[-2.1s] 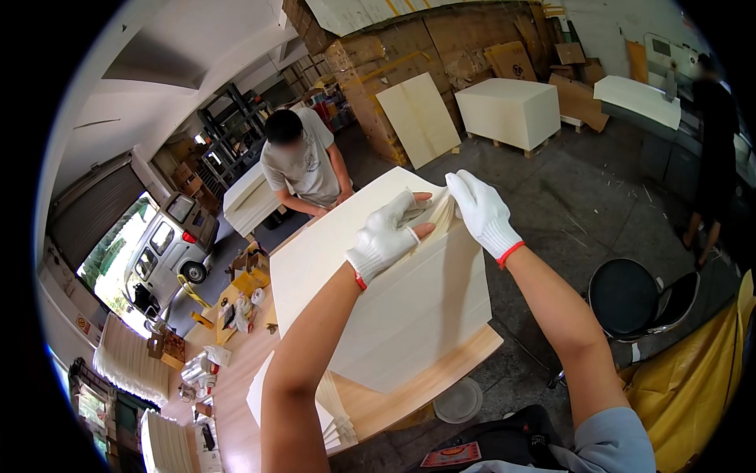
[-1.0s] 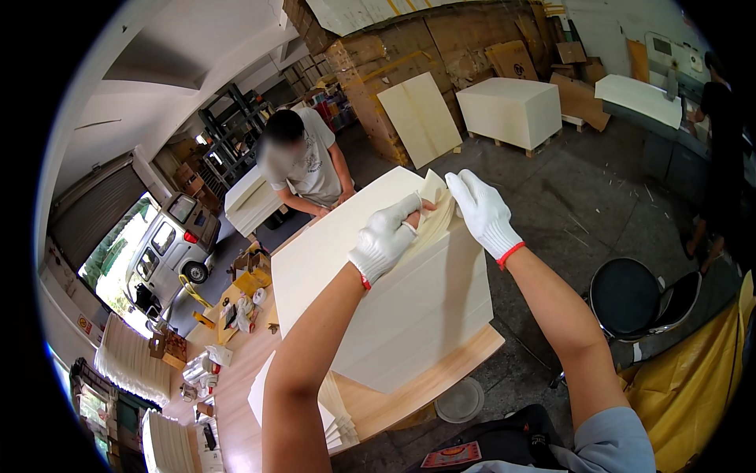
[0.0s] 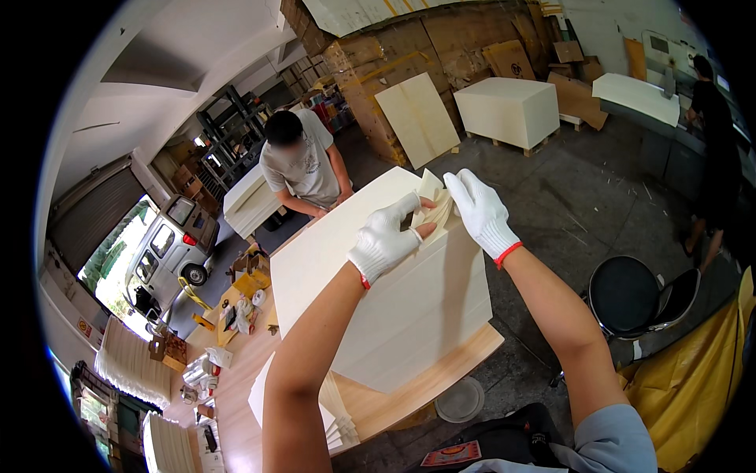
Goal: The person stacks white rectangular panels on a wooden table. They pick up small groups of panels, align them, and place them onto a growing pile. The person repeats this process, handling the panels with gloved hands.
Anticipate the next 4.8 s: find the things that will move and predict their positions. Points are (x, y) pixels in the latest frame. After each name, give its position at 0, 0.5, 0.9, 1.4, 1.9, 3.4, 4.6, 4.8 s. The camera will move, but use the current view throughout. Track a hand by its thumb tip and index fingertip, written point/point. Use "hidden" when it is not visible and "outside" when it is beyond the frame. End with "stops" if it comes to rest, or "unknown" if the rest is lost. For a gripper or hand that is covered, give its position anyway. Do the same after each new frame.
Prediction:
right hand: (447, 176)/(459, 195) (456, 210)/(481, 220) (450, 204)/(470, 200) (452, 175)/(458, 199) (449, 178)/(461, 201) stops

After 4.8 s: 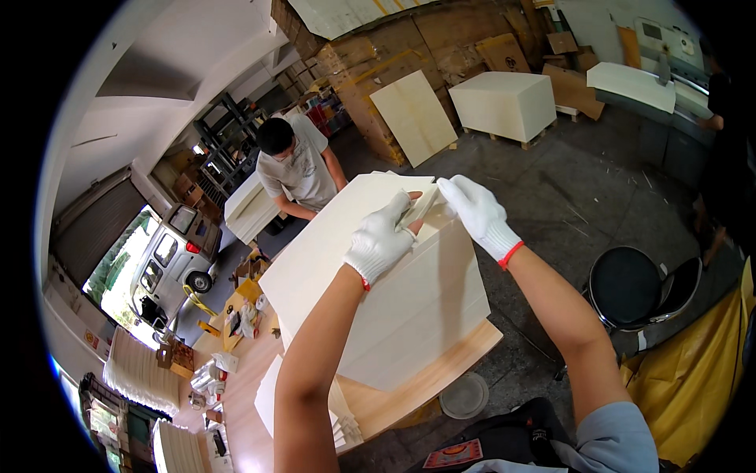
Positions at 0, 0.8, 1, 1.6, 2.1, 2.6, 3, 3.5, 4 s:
left hand: (417, 225)/(416, 197) (423, 226)/(420, 209) (422, 224)/(421, 208) (423, 226)/(424, 209) (424, 228)/(425, 210) (417, 238)/(425, 206) (413, 223)/(416, 207) (421, 230)/(416, 211) (423, 227)/(425, 211)
right hand: (438, 184)/(451, 204) (437, 180)/(451, 203) (438, 179)/(451, 204) (439, 180)/(452, 203) (438, 183)/(453, 202) (454, 179)/(471, 195) (441, 213)/(462, 206) (440, 182)/(453, 203) (440, 183)/(451, 202)

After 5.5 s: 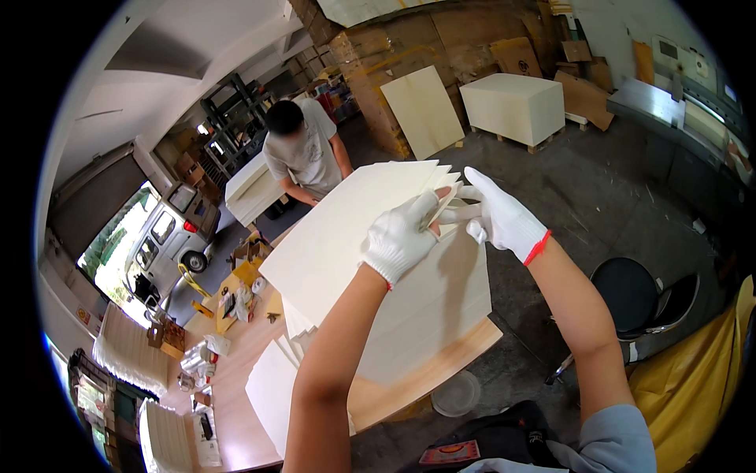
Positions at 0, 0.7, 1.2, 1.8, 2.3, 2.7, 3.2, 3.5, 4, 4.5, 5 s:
bunch of white rectangular panels: (343, 227) (344, 250) (368, 329) (218, 392) (268, 400) (264, 383) stops
left hand: (437, 222)/(440, 197) (382, 335)/(384, 313) (342, 385)/(345, 364) (278, 436)/(266, 432) (312, 430)/(311, 428) (320, 449)/(324, 438) (384, 279)/(395, 256) (416, 223)/(422, 213) (426, 219)/(435, 206) (435, 225)/(433, 200) (435, 225)/(436, 204)
right hand: (463, 167)/(449, 194) (409, 232)/(415, 242) (510, 275)/(493, 267) (287, 411)/(300, 402) (321, 401)/(329, 402) (417, 416)/(421, 425) (503, 199)/(500, 217) (452, 211)/(481, 214) (447, 174)/(461, 200) (460, 175)/(465, 198) (459, 177)/(466, 197)

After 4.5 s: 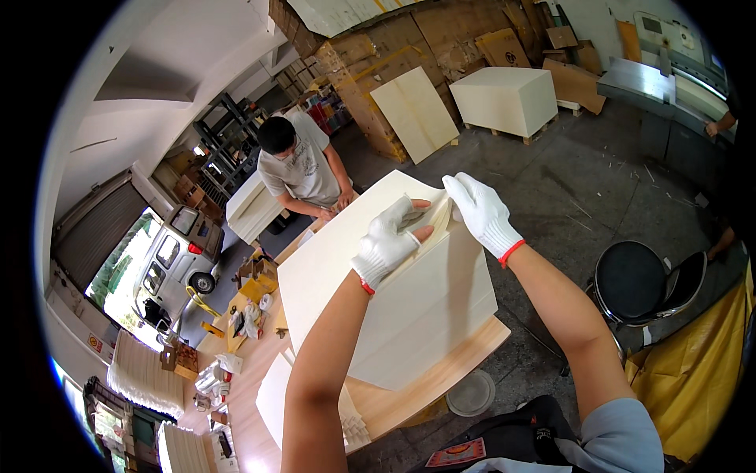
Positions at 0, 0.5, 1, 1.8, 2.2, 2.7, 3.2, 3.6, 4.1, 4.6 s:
right hand: (448, 177)/(457, 200) (447, 180)/(457, 199) (447, 182)/(457, 198) (446, 182)/(456, 198) (458, 179)/(472, 194) (452, 214)/(477, 210) (442, 180)/(455, 200) (449, 180)/(459, 199) stops

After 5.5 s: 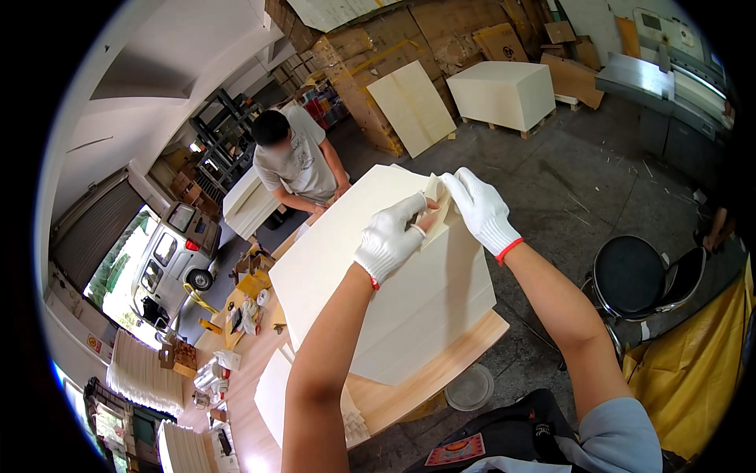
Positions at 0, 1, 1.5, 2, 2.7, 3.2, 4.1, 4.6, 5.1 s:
right hand: (446, 176)/(455, 190) (453, 207)/(478, 215) (436, 184)/(447, 190) (446, 176)/(458, 195) (447, 177)/(459, 196) (445, 177)/(459, 198) (448, 178)/(458, 196) (459, 199)/(481, 207) (440, 187)/(452, 196)

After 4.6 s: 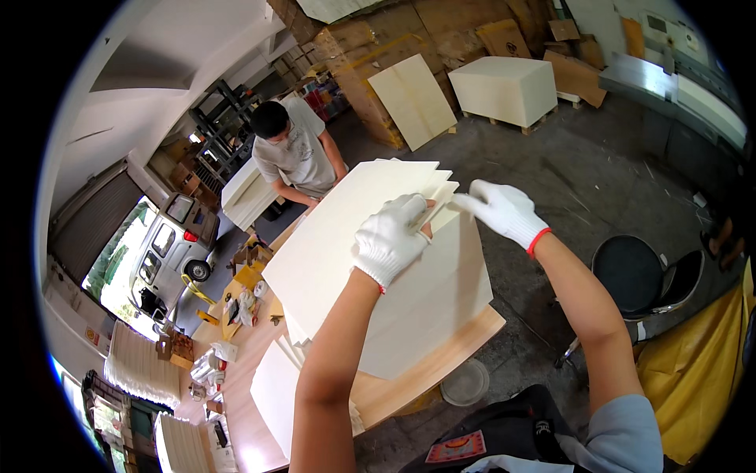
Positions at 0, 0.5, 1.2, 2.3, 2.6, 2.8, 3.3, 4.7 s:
bunch of white rectangular panels: (338, 229) (339, 228) (337, 227) (339, 227) (338, 227) (340, 225) (338, 231) (263, 345)
left hand: (423, 226)/(430, 199) (425, 212)/(426, 194) (426, 208)/(426, 191) (436, 221)/(435, 204) (424, 213)/(432, 199) (438, 223)/(439, 205) (423, 220)/(433, 199) (296, 431)/(288, 417)
right hand: (459, 194)/(481, 203) (440, 181)/(452, 191) (447, 174)/(456, 193) (450, 175)/(456, 191) (446, 176)/(458, 194) (450, 175)/(462, 196) (468, 154)/(467, 158) (347, 355)/(334, 317)

